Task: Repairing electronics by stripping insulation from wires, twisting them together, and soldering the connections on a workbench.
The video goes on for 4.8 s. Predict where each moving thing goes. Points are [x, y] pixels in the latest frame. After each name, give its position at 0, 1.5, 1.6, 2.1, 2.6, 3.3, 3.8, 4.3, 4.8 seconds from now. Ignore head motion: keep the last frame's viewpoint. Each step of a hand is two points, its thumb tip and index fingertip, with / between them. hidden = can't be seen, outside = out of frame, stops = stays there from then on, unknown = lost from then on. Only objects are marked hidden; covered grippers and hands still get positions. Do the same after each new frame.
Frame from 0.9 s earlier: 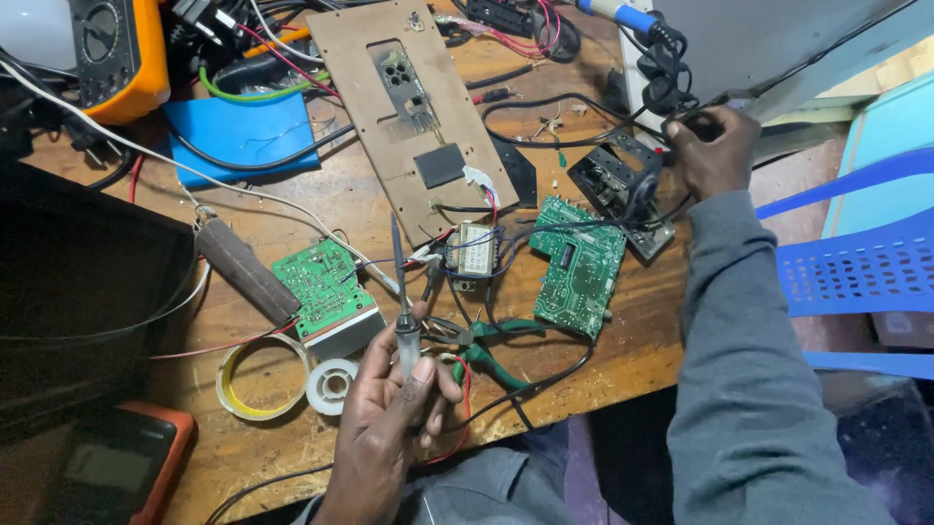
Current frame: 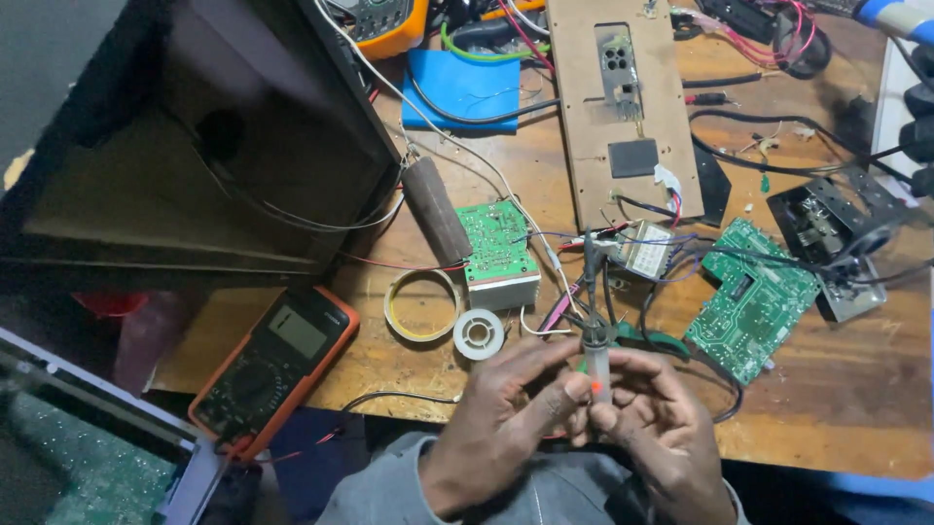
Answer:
soldering iron: [595, 344] [612, 358] [611, 359] [607, 348] [608, 357] stops
white solder wire spool: [479, 334] [454, 318] stops
left hand: [578, 375]/[585, 353] [508, 331]/[485, 281] [508, 331]/[484, 280] [509, 327]/[481, 276] [508, 324]/[481, 272] stops
right hand: [602, 409]/[601, 361] [634, 362]/[609, 349] [636, 361]/[606, 351] [638, 364]/[610, 343] [638, 365]/[608, 352] stops

